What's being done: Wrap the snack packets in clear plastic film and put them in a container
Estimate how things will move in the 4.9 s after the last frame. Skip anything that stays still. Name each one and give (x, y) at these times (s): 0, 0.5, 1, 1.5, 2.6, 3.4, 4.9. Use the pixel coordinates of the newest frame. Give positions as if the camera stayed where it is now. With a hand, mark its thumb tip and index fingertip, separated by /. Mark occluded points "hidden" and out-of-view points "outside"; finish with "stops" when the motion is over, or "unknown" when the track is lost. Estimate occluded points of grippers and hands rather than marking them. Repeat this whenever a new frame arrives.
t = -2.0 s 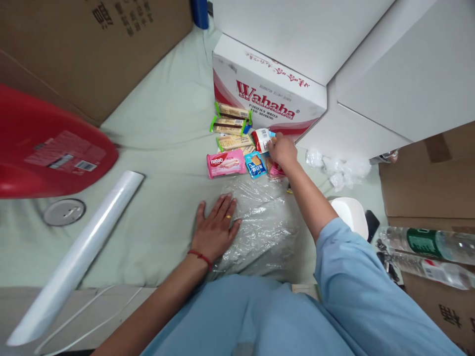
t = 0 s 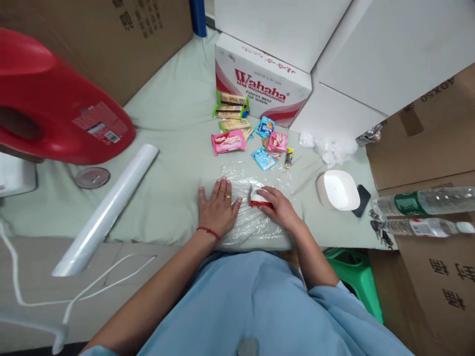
red and white snack packet: (260, 197) (262, 194) (257, 196) (257, 196) hidden (255, 197) (247, 188)
clear plastic film sheet: (251, 210) (251, 210) (250, 211) (250, 192) (235, 195) (243, 199) (243, 190)
left hand: (238, 198)/(232, 179) (238, 200)/(232, 181) (213, 235)/(228, 218) (222, 193)/(218, 199) (247, 205)/(253, 202) (208, 178)/(213, 180) (239, 220)/(248, 208)
right hand: (260, 206)/(254, 191) (262, 204)/(257, 188) (273, 241)/(269, 224) (283, 200)/(277, 202) (255, 199)/(253, 199) (257, 208)/(243, 202) (238, 197)/(240, 192)

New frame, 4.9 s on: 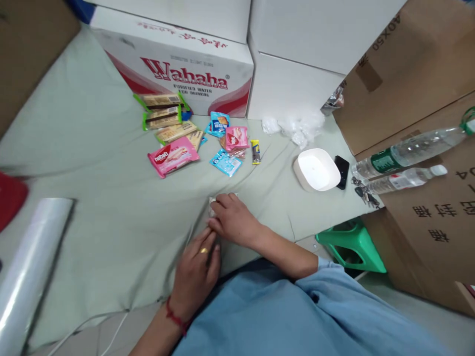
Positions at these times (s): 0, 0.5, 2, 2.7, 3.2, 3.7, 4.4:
red and white snack packet: (214, 207) (278, 177) hidden (310, 175) stops
clear plastic film sheet: (214, 207) (278, 177) hidden (310, 175) stops
clear plastic film sheet: (271, 145) (253, 150) outside hidden hidden hidden hidden
clear plastic film sheet: hidden hidden (252, 133) (235, 145) (230, 178) (239, 173) (225, 181)
left hand: (216, 247)/(222, 230) (213, 247)/(219, 242) (208, 246)/(216, 239) (223, 186)/(228, 182) (225, 181)/(226, 174) (213, 174)/(215, 181) (218, 176)/(217, 182)
right hand: (207, 220)/(210, 212) (289, 175)/(280, 166) (283, 129)/(284, 134) (261, 158)/(263, 141) (231, 173)/(235, 175) (251, 166)/(251, 168) (230, 182)/(233, 174)

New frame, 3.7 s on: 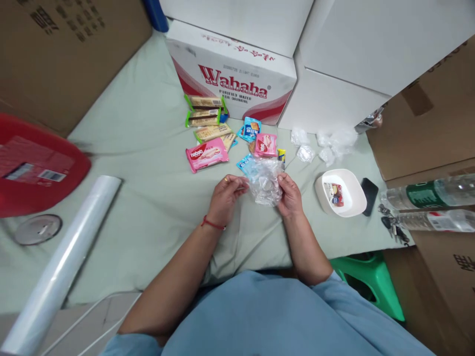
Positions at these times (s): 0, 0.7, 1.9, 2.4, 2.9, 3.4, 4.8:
clear plastic film sheet: (264, 181) (251, 186) (254, 188) (250, 179) (254, 195) (262, 189) (251, 212)
left hand: (242, 178)/(240, 184) (246, 182)/(242, 186) (227, 169)/(225, 178) (226, 168)/(229, 174) (221, 171)/(232, 173) (233, 171)/(238, 174) (227, 196)/(223, 201)
right hand: (277, 177)/(276, 177) (255, 189)/(258, 180) (285, 180)/(284, 173) (303, 176)/(302, 167) (287, 203)/(284, 200) (306, 192)/(308, 191) (283, 204)/(288, 203)

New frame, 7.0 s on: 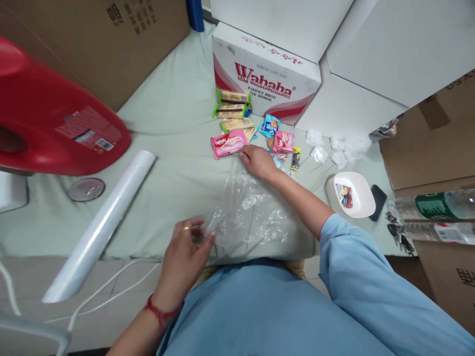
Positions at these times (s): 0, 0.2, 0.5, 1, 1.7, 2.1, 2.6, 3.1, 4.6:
large pink wafer packet: (229, 143) (229, 143) (229, 143) (229, 143) (252, 157) (260, 203) stops
small pink wafer packet: (284, 141) (284, 141) (284, 141) (284, 141) (284, 141) (284, 141) (304, 138) (263, 200) (263, 200)
left hand: (214, 229)/(203, 224) (219, 222)/(222, 213) (245, 194)/(245, 177) (236, 199)/(236, 178) (236, 199)/(236, 178) (237, 199)/(236, 178) (236, 199)/(236, 179) (237, 199)/(235, 179) (218, 246)/(229, 227)
right hand: (242, 154)/(241, 156) (237, 155)/(235, 153) (262, 167)/(259, 149) (289, 196)/(282, 188) (256, 159)/(251, 149) (266, 177)/(262, 175) (305, 145)/(303, 142) (273, 196)/(280, 181) (284, 251)/(279, 239)

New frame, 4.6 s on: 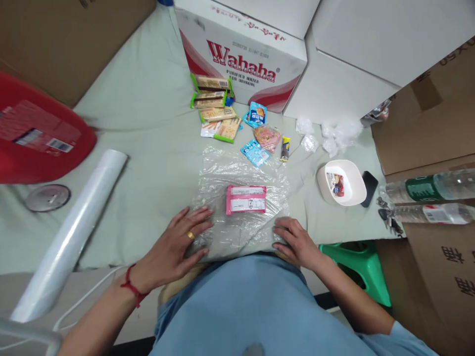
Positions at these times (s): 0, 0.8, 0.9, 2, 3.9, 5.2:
clear plastic film sheet: (245, 203) (240, 183) (241, 182) (242, 184) (240, 196) (254, 196)
left hand: (206, 246)/(217, 226) (211, 189)/(208, 178) (225, 200)/(222, 184) (218, 180)/(219, 179) (205, 182)/(192, 175) (249, 217)/(257, 196)
right hand: (276, 245)/(270, 233) (277, 190)/(276, 192) (277, 190)/(276, 192) (244, 185)/(239, 186) (246, 211)/(226, 204) (268, 192)/(280, 175)

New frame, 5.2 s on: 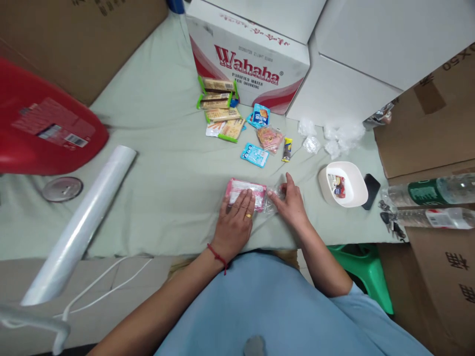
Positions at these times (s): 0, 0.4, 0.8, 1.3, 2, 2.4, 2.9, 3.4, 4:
large pink wafer packet: (246, 195) (246, 195) (243, 195) (231, 192) (238, 187) (248, 205) (308, 190) (342, 181) (332, 174)
small pink wafer packet: (246, 192) (246, 192) (243, 192) (231, 190) (238, 185) (248, 208) (308, 192) (341, 183) (332, 175)
clear plastic film sheet: (254, 195) (254, 198) (244, 195) (231, 192) (238, 187) (248, 206) (308, 190) (342, 181) (332, 174)
left hand: (248, 215)/(257, 195) (248, 215)/(256, 195) (248, 216)/(257, 197) (225, 218)/(237, 211) (235, 205)/(236, 193) (252, 198)/(244, 189) (249, 201)/(243, 195) (240, 216)/(237, 206) (241, 219)/(244, 212)
right hand: (268, 191)/(281, 175) (276, 201)/(277, 198) (256, 188)/(258, 191) (234, 190)/(237, 191) (236, 199)/(239, 192) (258, 197)/(249, 198) unknown

